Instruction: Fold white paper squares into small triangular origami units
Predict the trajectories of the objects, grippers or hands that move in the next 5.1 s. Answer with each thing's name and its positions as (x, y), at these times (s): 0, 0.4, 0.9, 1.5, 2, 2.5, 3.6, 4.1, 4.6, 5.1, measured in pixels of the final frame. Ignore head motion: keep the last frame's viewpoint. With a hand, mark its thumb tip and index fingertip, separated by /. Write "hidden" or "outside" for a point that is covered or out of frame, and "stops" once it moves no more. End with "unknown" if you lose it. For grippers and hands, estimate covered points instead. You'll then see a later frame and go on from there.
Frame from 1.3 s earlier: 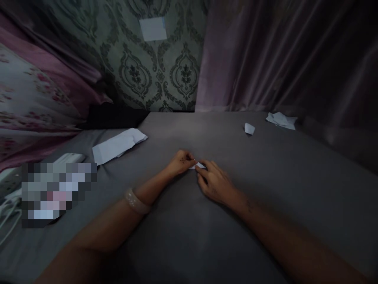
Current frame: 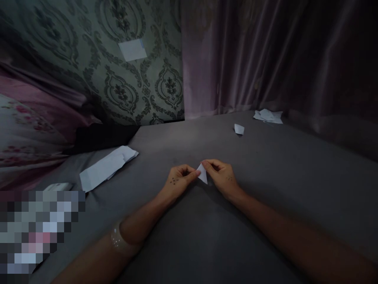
small folded white origami paper: (202, 173) (196, 165) (194, 162) (195, 163) (199, 166) (198, 173) (197, 169) (198, 173) (197, 173) (192, 170)
left hand: (202, 171)/(196, 177) (197, 167)/(195, 173) (196, 167)/(196, 169) (196, 168)/(197, 171) (193, 160)/(197, 168) (196, 169)/(194, 179) (198, 167)/(198, 165) (196, 167)/(195, 170) (197, 166)/(195, 171) (193, 162)/(190, 168)
right hand: (203, 162)/(200, 165) (206, 159)/(201, 159) (201, 167)/(195, 161) (199, 167)/(198, 165) (201, 164)/(197, 166) (200, 171)/(198, 177) (196, 170)/(196, 168) (193, 174)/(194, 179) (190, 178)/(194, 184) (194, 170)/(196, 178)

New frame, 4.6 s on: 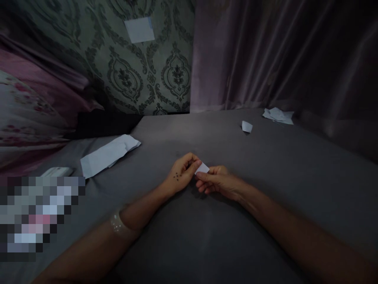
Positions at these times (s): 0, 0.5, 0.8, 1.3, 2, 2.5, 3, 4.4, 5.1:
small folded white origami paper: (202, 169) (196, 165) (195, 169) (204, 168) (199, 170) (200, 173) (199, 176) (200, 167) (200, 166)
left hand: (202, 162)/(200, 166) (199, 157)/(195, 163) (201, 161)/(197, 166) (204, 165)/(206, 166) (205, 170)/(201, 167) (205, 175)/(200, 172) (202, 176)/(199, 173) (192, 171)/(194, 173) (195, 165)/(192, 165)
right hand: (195, 174)/(198, 180) (198, 165)/(200, 173) (201, 172)/(194, 169) (204, 164)/(204, 172) (200, 169)/(199, 168) (200, 173)/(198, 171) (202, 173)/(200, 174) (208, 174)/(208, 171) (207, 168)/(207, 170)

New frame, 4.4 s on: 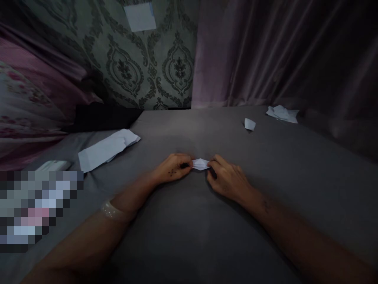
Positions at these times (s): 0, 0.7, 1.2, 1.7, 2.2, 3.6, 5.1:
left hand: (193, 168)/(194, 170) (196, 162)/(193, 162) (196, 160)/(192, 157) (196, 154)/(194, 146) (200, 157)/(196, 164) (196, 151)/(191, 170) (200, 155)/(202, 151)
right hand: (209, 172)/(209, 169) (207, 166)/(208, 167) (206, 163)/(213, 164) (207, 164)/(211, 160) (205, 165)/(206, 160) (196, 171)/(195, 174) (203, 165)/(200, 169)

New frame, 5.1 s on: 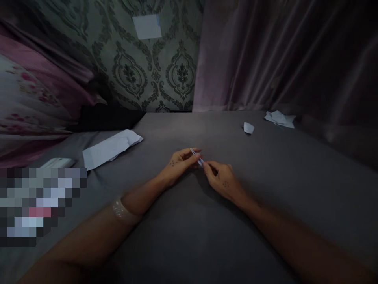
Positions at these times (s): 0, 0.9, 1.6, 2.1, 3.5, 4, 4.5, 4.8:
small folded white origami paper: (198, 158) (202, 168) (201, 170) (201, 168) (198, 166) (202, 171) (203, 167) (202, 167)
left hand: (201, 155)/(203, 151) (202, 162)/(205, 162) (203, 159)/(203, 164) (198, 159)/(200, 159) (196, 156)/(197, 160) (200, 161)/(202, 162) (200, 166)/(200, 171) (199, 166)/(199, 170)
right hand: (204, 164)/(200, 169) (204, 166)/(201, 171) (203, 166)/(201, 173) (201, 163)/(199, 170) (198, 175)/(196, 175) (201, 166)/(199, 170) stops

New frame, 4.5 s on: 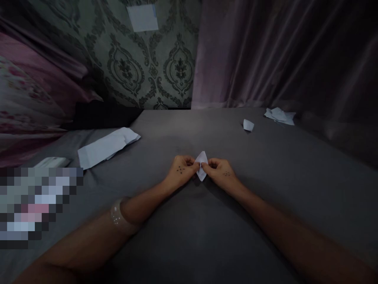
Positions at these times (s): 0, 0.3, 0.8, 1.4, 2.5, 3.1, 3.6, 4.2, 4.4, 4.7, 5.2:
small folded white origami paper: (201, 166) (201, 166) (201, 168) (194, 159) (200, 156) (239, 124) stops
left hand: (199, 164)/(199, 170) (198, 164)/(198, 168) (199, 165)/(199, 168) (190, 160)/(190, 162) (191, 150)/(192, 152) (192, 152)/(192, 156) (193, 152)/(193, 157) (193, 152)/(193, 159) (191, 154)/(193, 159) (159, 150)/(162, 144) (121, 148)/(122, 147)
right hand: (202, 164)/(201, 169) (201, 165)/(201, 169) (201, 165)/(201, 171) (196, 171)/(195, 168) (206, 169)/(204, 172) (244, 131)/(240, 130) (243, 130)/(241, 127) (216, 150)/(216, 154) (199, 167)/(200, 172) stops

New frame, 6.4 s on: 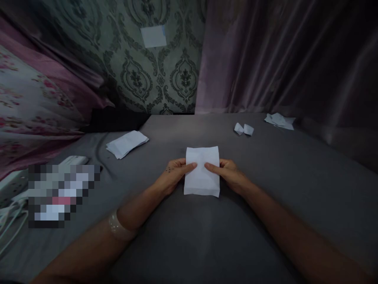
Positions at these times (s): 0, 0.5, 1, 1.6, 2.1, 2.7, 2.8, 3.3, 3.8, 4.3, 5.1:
white rectangular paper sheet: (202, 171) (200, 165) (201, 172) (201, 167) (200, 168) (197, 169) (197, 168) (200, 169) (204, 156) (205, 162) (203, 159)
left hand: (199, 164)/(200, 164) (192, 169)/(196, 168) (190, 183)/(196, 183) (192, 170)/(188, 179) (192, 171)/(187, 175) (185, 180)/(196, 170) (180, 180)/(193, 170) (187, 176)/(190, 172) (191, 170)/(199, 159) (195, 169)/(202, 166) (197, 164)/(196, 165)
right hand: (205, 163)/(203, 164) (209, 171)/(201, 169) (215, 185)/(201, 179) (211, 168)/(213, 178) (210, 169)/(213, 176) (213, 175)/(199, 167) (212, 173)/(201, 166) (206, 167)/(208, 166) (208, 160)/(212, 163) (215, 167)/(218, 170) (210, 162)/(211, 169)

